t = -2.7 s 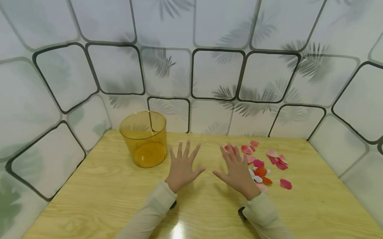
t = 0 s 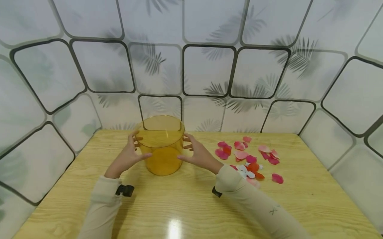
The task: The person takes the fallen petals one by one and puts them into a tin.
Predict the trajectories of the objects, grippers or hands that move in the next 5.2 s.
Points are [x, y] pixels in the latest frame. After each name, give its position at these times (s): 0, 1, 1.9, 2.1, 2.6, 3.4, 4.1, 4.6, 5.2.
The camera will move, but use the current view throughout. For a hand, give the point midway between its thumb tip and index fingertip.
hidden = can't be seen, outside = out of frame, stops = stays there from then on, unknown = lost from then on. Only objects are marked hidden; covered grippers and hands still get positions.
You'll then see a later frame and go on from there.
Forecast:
white petal: [251, 175] [251, 175] [251, 175] [251, 175] [249, 172] [239, 152] [182, 128] [179, 142] [175, 158]
left hand: [145, 142] [168, 143] [173, 155] stops
right hand: [180, 145] [221, 150] [241, 170] [241, 170] [247, 171] [241, 154] [186, 128] [178, 138] [210, 138]

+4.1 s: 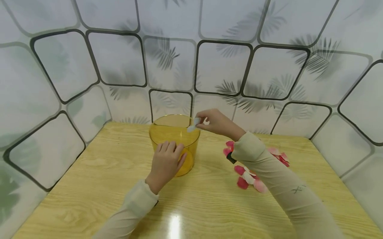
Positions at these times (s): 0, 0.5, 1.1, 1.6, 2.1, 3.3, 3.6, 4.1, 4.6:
white petal: [193, 125] [189, 139] [185, 155] stops
white petal: [250, 170] [250, 170] [250, 170] [250, 170] [248, 169] [249, 159] [249, 157] [226, 133] [195, 128]
right hand: [197, 126] [188, 135] [221, 137] [248, 171] [247, 169] [251, 158] [250, 155] [227, 132] [196, 127]

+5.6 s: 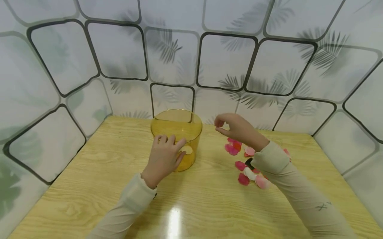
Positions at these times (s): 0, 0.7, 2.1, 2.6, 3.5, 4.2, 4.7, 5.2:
red petal: [254, 167] [254, 167] [254, 167] [254, 166] [247, 132] [196, 118] [185, 159] [185, 159]
right hand: [216, 130] [250, 160] [252, 164] [252, 168] [245, 135] [196, 119] [183, 130] [196, 127]

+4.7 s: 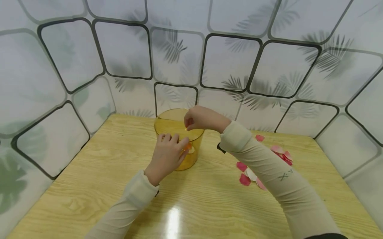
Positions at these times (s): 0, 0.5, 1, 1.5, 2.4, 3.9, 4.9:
dark pink petal: [241, 166] [241, 166] [241, 166] [241, 165] [244, 161] [201, 117] [180, 166]
right hand: [187, 130] [200, 126] [238, 153] [240, 166] [243, 165] [199, 120] [171, 127]

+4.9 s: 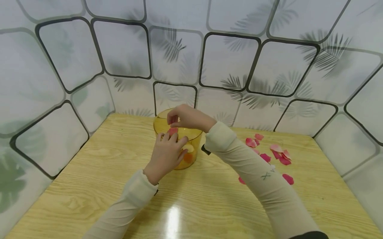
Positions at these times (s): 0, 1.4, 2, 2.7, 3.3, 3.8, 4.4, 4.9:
white petal: [250, 173] [250, 173] [250, 172] [253, 169] [245, 126] [196, 107] [167, 109] hidden
right hand: [171, 127] [240, 165] [248, 174] [255, 170] [241, 129] [195, 111] [169, 109] [167, 112]

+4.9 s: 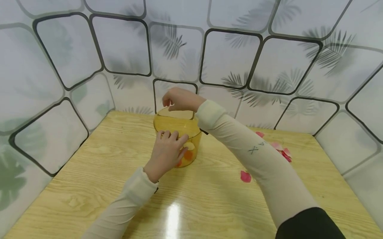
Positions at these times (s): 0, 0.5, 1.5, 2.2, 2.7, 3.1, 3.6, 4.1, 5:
dark pink petal: [245, 177] [245, 177] [245, 177] [246, 175] [246, 174] [246, 170] [229, 122] [180, 110] hidden
right hand: [167, 110] [189, 117] [242, 174] [243, 177] [245, 177] [244, 174] [226, 128] [178, 117] [166, 117]

